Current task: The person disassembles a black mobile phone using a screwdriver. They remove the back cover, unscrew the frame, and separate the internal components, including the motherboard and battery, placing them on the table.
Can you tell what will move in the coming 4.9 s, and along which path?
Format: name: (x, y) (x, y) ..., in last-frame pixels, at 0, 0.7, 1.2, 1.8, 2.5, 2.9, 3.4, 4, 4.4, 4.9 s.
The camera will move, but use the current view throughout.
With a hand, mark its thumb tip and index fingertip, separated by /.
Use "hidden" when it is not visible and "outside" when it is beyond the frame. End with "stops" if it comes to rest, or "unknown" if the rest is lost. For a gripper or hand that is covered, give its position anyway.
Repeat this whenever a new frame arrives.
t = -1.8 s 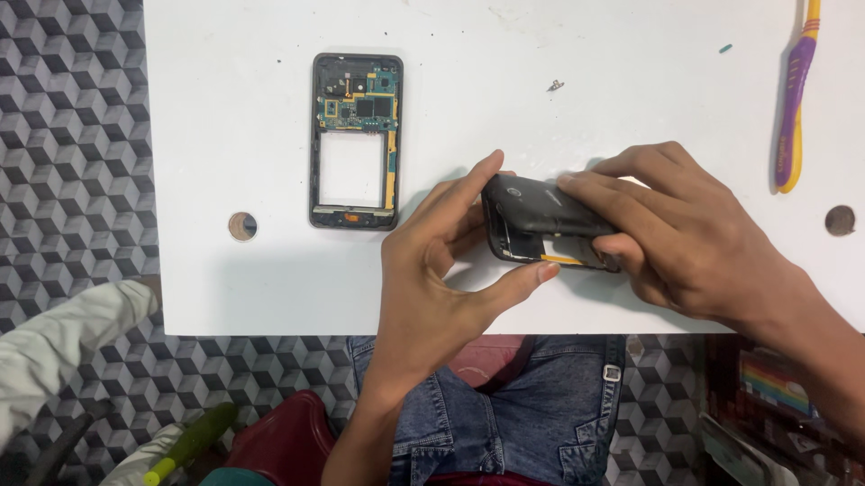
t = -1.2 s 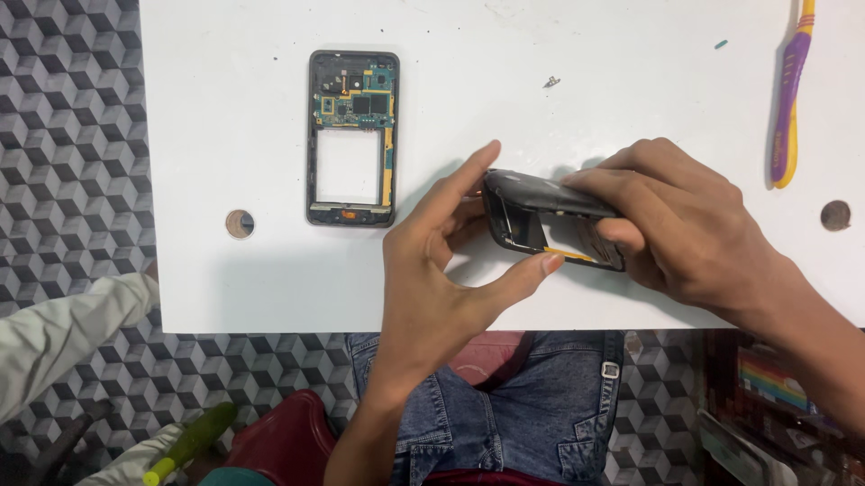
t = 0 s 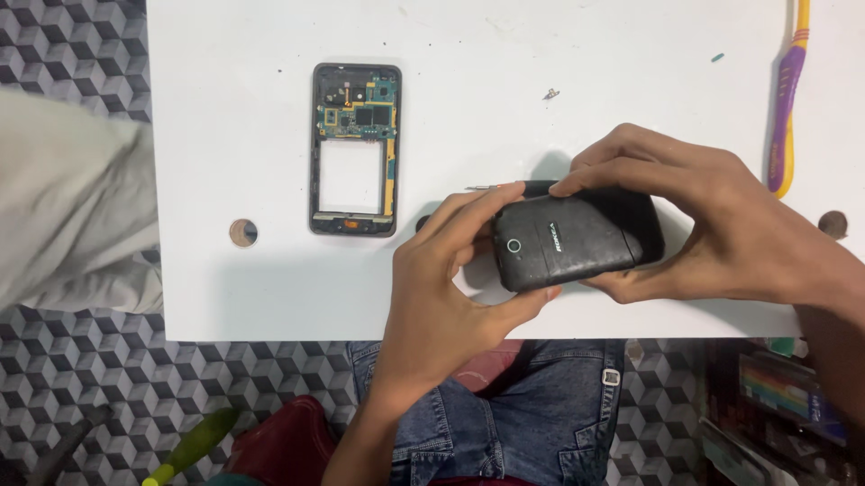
black phone back housing with blue circuit board: (578, 239) (592, 248) (579, 247) (574, 236) (539, 248) (569, 242) (557, 200) (556, 198) (556, 218) (567, 220)
orange and black screwdriver: (538, 186) (538, 186) (538, 186) (538, 186) (557, 174) (791, 118) (788, 86) (783, 180) (741, 225) (667, 306)
left hand: (554, 294)/(526, 186) (578, 312)/(559, 237) (553, 302)/(535, 211) (572, 296)/(543, 189) (521, 333)/(550, 280) (564, 295)/(578, 211) (582, 264)/(535, 153) (565, 252)/(535, 161) (523, 252)/(579, 193) (496, 246)/(585, 248)
right hand: (607, 298)/(564, 195) (625, 283)/(588, 217) (615, 292)/(571, 211) (622, 291)/(595, 182) (603, 210)/(595, 164) (821, 106)/(802, 121) (775, 130)/outside (735, 208)/outside (708, 236)/(855, 177) (684, 300)/(702, 242)

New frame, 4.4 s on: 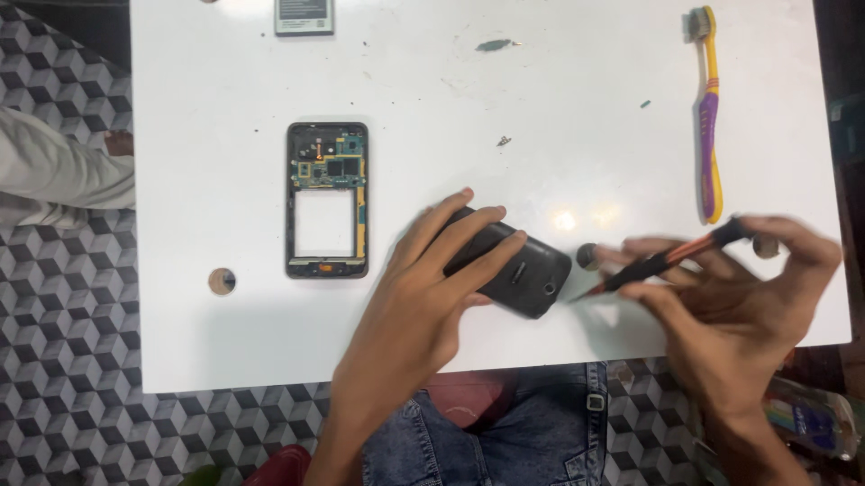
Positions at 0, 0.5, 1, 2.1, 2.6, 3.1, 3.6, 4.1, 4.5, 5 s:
black phone back housing with blue circuit board: (507, 265) (519, 265) (521, 263) (493, 222) (491, 222) (489, 221) (478, 228) stops
orange and black screwdriver: (662, 261) (622, 336) (590, 354) (585, 264) (555, 266) (565, 251) (565, 258) (570, 261) (573, 264) (575, 240)
left hand: (482, 298)/(524, 242) (458, 294)/(536, 290) (461, 299)/(537, 285) (440, 277)/(502, 226) (442, 277)/(502, 224) (463, 269)/(500, 224) (486, 278)/(489, 235) (484, 277)/(498, 232) (490, 278)/(498, 234) (490, 277)/(489, 234)
right hand: (642, 270)/(743, 214) (636, 329)/(645, 272) (667, 367)/(583, 335) (546, 291)/(627, 237) (548, 301)/(566, 249) (547, 304)/(602, 235) (530, 294)/(607, 230) (537, 281)/(606, 236) (547, 285)/(616, 225) (571, 278)/(624, 215)

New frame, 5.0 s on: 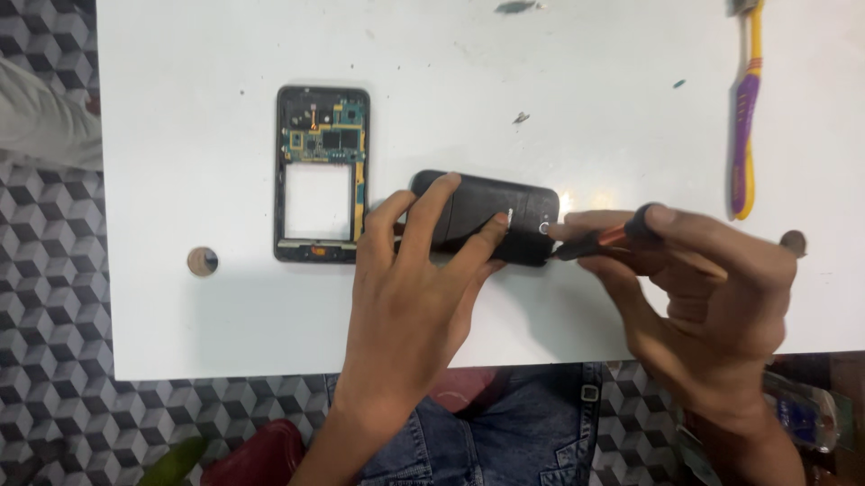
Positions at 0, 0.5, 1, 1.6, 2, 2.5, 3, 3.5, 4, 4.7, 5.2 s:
black phone back housing with blue circuit board: (485, 217) (483, 217) (487, 217) (498, 212) stops
orange and black screwdriver: (600, 239) (571, 240) (603, 241) (578, 279) (567, 291) (551, 310) (577, 283) (602, 279) (587, 279) (560, 286) (574, 287)
left hand: (496, 271)/(499, 224) (492, 265)/(500, 222) (498, 269)/(502, 223) (520, 289)/(506, 229) (518, 263)/(494, 252) (511, 265)/(497, 249) (508, 259)/(499, 248) stops
right hand: (587, 278)/(660, 214) (564, 279)/(611, 216) (574, 270)/(663, 213) (568, 296)/(627, 256) (551, 321)/(588, 257) (556, 335)/(566, 297) (565, 314)/(615, 245) (594, 313)/(636, 255) (582, 309)/(638, 250) (548, 327)/(582, 255) (559, 330)/(609, 256)

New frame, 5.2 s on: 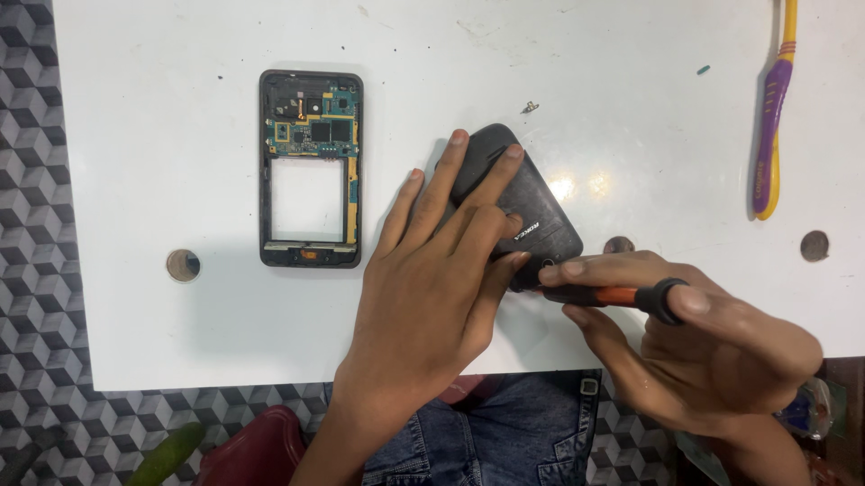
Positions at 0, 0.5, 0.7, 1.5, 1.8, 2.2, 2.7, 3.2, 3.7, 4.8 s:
black phone back housing with blue circuit board: (518, 207) (517, 207) (515, 207) (513, 209) (514, 212) (514, 211) (520, 215) (512, 214) (545, 239) (545, 239)
orange and black screwdriver: (596, 294) (602, 295) (601, 295) (565, 309) (581, 298) (601, 295) (757, 161) (764, 128) (721, 190) (816, 263)
left hand: (521, 256)/(506, 245) (525, 258)/(507, 247) (523, 254)/(508, 244) (523, 258)/(504, 247) (523, 259)/(504, 247) (521, 256)/(503, 248) (521, 260)/(509, 249) (532, 274)/(518, 236) (584, 290)/(567, 258) (522, 119)/(537, 116)
right hand: (576, 337)/(641, 266) (597, 335)/(600, 281) (608, 337)/(603, 282) (573, 351)/(604, 303) (569, 330)/(603, 273) (614, 331)/(621, 279) (724, 178)/(758, 154) (739, 140)/(758, 123) (707, 204)/(787, 116) (830, 270)/(815, 242)

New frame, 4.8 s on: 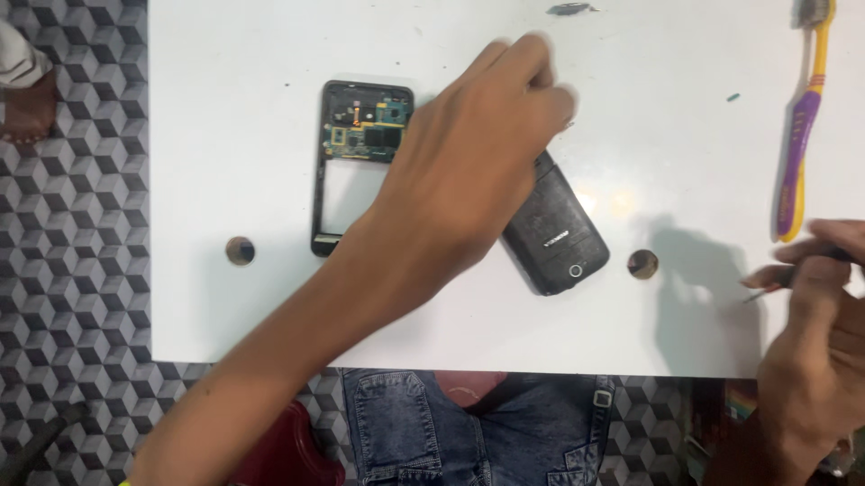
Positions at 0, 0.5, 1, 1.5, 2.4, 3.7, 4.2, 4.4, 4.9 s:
black phone back housing with blue circuit board: (547, 223) (547, 223) (547, 223) (544, 229) (544, 253) (556, 242) (557, 266) (605, 286) (657, 275)
phone front frame with display panel: hidden hidden hidden hidden hidden (548, 282) (546, 230) (545, 252) (530, 220)
orange and black screwdriver: (804, 265) (842, 276) (840, 269) (823, 259) (588, 225) (618, 191) (611, 217) (709, 267) (727, 280)
left hand: (534, 124)/(546, 122) (728, 57)/(718, 58) (673, 80)/(714, 58) (501, 258)/(564, 188) (497, 298)/(533, 208) (505, 315)/(516, 215) (501, 307)/(517, 221) (501, 304)/(522, 214) (517, 298)/(510, 231)
right hand: (817, 271)/(802, 245) (831, 286)/(841, 255) (827, 278)/(831, 261) (819, 277)/(785, 261) (559, 306)/(559, 215) (574, 273)/(580, 204) (608, 283)/(593, 238) (652, 316)/(639, 275) (702, 304)/(691, 297)

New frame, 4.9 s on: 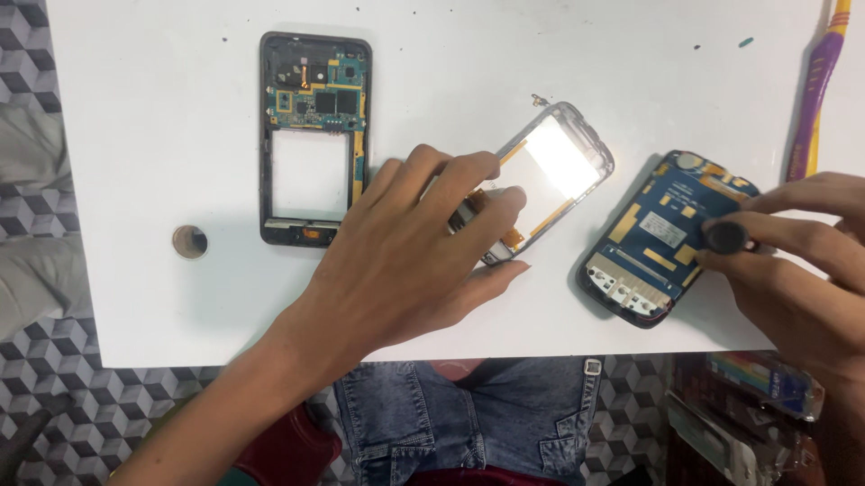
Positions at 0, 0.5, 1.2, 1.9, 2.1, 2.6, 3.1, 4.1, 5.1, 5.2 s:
black phone back housing with blue circuit board: (668, 239) (647, 210) (646, 229) (724, 190) (721, 184) (721, 184) (721, 184) (721, 184) hidden hidden
phone front frame with display panel: (531, 184) (526, 172) (532, 181) (540, 194) (550, 199) (539, 223) (548, 246) (556, 256) (555, 267) (555, 267)
orange and black screwdriver: (746, 243) (732, 223) (670, 186) (783, 224) (690, 255) (651, 233) (602, 203) (739, 213) (594, 138) (592, 135)
left hand: (516, 273)/(508, 198) (511, 254)/(498, 153) (498, 259)/(492, 218) (484, 240)/(493, 224) (491, 250)/(500, 236) (540, 326)/(532, 178) (454, 232)/(538, 170) (519, 284)/(543, 180) (511, 310)/(522, 221) (509, 310)/(524, 221)
right hand: (715, 269)/(706, 262) (724, 247)/(704, 224) (705, 258)/(657, 189) (679, 271)/(742, 201) (612, 286)/(651, 228) (600, 263)/(627, 217) (578, 245)/(568, 189) (701, 213)/(683, 187) (596, 144)/(660, 74) (588, 142)/(655, 72)

